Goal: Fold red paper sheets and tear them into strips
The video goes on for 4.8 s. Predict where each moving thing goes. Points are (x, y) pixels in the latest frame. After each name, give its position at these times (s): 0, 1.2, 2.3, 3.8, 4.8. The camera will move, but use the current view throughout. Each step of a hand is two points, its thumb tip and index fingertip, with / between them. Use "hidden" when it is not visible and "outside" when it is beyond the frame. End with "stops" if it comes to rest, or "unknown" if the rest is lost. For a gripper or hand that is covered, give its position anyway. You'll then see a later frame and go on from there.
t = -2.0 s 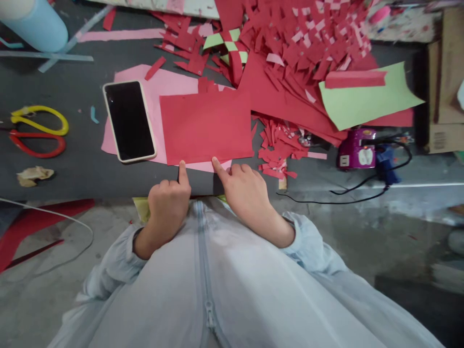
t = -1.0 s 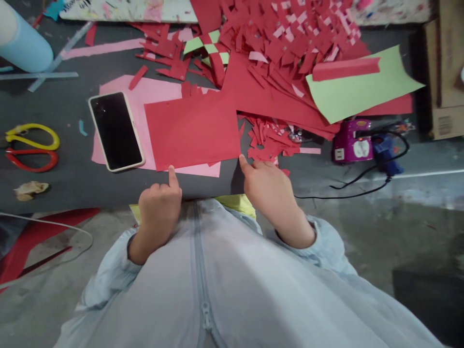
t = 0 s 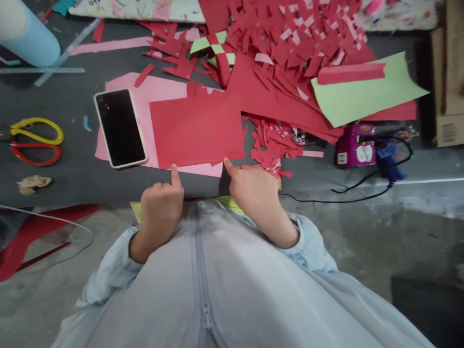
red paper sheet: (197, 130) (198, 129) (199, 130) (198, 132) (195, 82)
left hand: (171, 188)/(173, 167) (190, 179)/(190, 162) (168, 184)/(160, 167) (164, 168)/(164, 165) (86, 2)/(94, 13)
right hand: (238, 177)/(226, 160) (256, 174)/(242, 159) (203, 180)/(188, 164) (243, 160)/(245, 169) (235, 64)/(233, 66)

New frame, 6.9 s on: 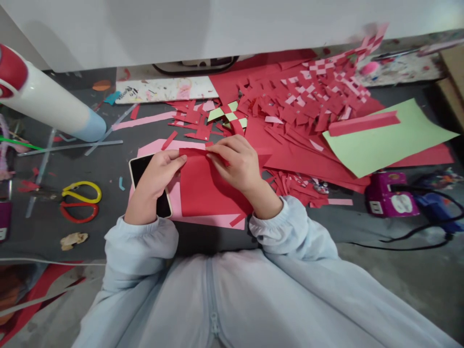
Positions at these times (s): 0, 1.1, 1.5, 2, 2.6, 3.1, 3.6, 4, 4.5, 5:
red paper sheet: (214, 186) (217, 187) (219, 190) (220, 194) (219, 194) (219, 198) (216, 201) (215, 200) (215, 201) (214, 204)
left hand: (189, 159)/(186, 167) (197, 162)/(198, 157) (198, 166)/(201, 162) (207, 172)/(206, 168) (200, 167)/(202, 167) (199, 170)/(199, 172) (202, 173)/(204, 175) (200, 173)/(199, 176) (200, 174)/(197, 177) (202, 177)/(200, 181)
right hand: (211, 155)/(205, 151) (220, 152)/(217, 155) (216, 176)/(214, 166) (214, 172)/(213, 174) (219, 176)/(221, 171) (219, 176)/(226, 177) (212, 181)/(217, 173) (222, 168)/(224, 170) (222, 163)/(218, 168) (208, 180)/(213, 173)

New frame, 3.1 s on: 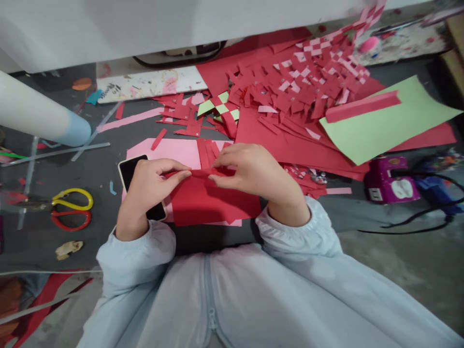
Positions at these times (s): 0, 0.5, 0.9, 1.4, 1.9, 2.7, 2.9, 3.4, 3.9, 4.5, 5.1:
left hand: (189, 171)/(190, 173) (193, 173)/(196, 174) (191, 174)/(191, 177) (191, 175)/(189, 178) (193, 178)/(192, 181) (192, 180)/(193, 184) (194, 178)/(194, 180) (191, 178)/(195, 180) (188, 177)/(192, 178) (197, 175)/(196, 175) (202, 175)/(201, 179)
right hand: (210, 176)/(218, 176) (204, 181)/(209, 172) (213, 167)/(216, 168) (212, 162)/(210, 167) (200, 181)/(205, 172) (202, 177)/(207, 177) (201, 177)/(204, 175) (202, 180)/(207, 177) (213, 177)/(212, 175) (212, 173)/(214, 176) (218, 174)/(215, 170)

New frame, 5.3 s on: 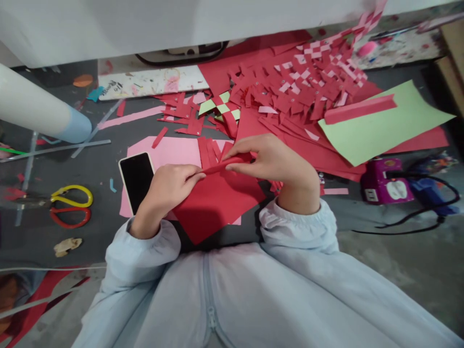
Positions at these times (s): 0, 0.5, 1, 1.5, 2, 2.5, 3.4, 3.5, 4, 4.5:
red paper sheet: (218, 198) (216, 202) (215, 201) (214, 200) (214, 204) (216, 198) (212, 211) (215, 207) (226, 182) (227, 174)
left hand: (202, 174)/(201, 177) (207, 173)/(206, 176) (204, 171)/(202, 177) (202, 170)/(201, 175) (204, 173)/(203, 180) (201, 171)/(201, 176) (208, 181)/(205, 189) (206, 180)/(204, 187) (197, 175)/(197, 182) (184, 168)/(183, 176)
right hand: (227, 166)/(223, 165) (212, 168)/(213, 171) (223, 157)/(223, 162) (226, 157)/(227, 162) (216, 165)/(216, 170) (233, 147)/(234, 150) (214, 167)/(219, 169) (219, 157)/(224, 161) (243, 131)/(245, 137) (254, 121)/(255, 128)

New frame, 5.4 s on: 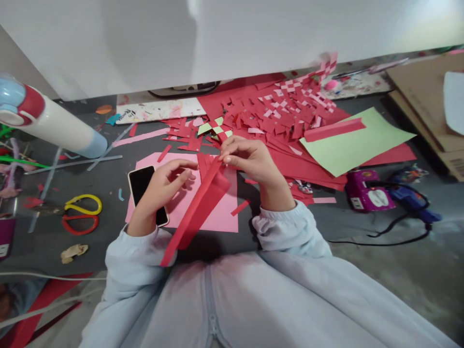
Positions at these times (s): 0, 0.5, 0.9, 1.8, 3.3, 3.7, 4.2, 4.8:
red paper sheet: (200, 208) (205, 219) (206, 214) (213, 213) (214, 210) (215, 206) (211, 204) (214, 203)
left hand: (195, 171)/(196, 168) (203, 174)/(201, 163) (194, 168)/(190, 169) (194, 170)/(196, 172) (191, 165)/(193, 168) (196, 168)/(192, 176) stops
right hand: (221, 161)/(221, 162) (207, 175)/(203, 161) (201, 172)/(202, 150) (197, 169)/(199, 168) (197, 169)/(201, 168) (199, 165)/(202, 166) (200, 167)/(204, 168) (204, 167)/(207, 169)

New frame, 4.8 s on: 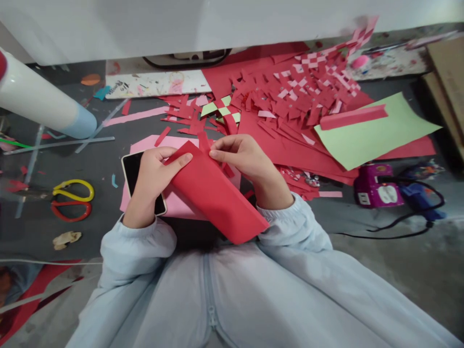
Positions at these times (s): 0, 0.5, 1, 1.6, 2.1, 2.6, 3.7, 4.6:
red paper sheet: (215, 194) (222, 191) (216, 189) (213, 187) (216, 186) (208, 185) (202, 180) (194, 176)
left hand: (192, 156)/(189, 163) (191, 156)/(183, 167) (188, 154)/(183, 163) (185, 152)/(181, 159) (182, 150)/(178, 153) (179, 148)/(175, 151) (167, 144)/(163, 145) (162, 142)/(157, 140)
right hand: (206, 155)/(209, 157) (212, 148)/(215, 152) (211, 151)/(215, 154) (211, 154)/(215, 155) (214, 153)/(216, 155) (212, 152)/(216, 151) (215, 150)/(220, 149) (216, 155)/(218, 153)

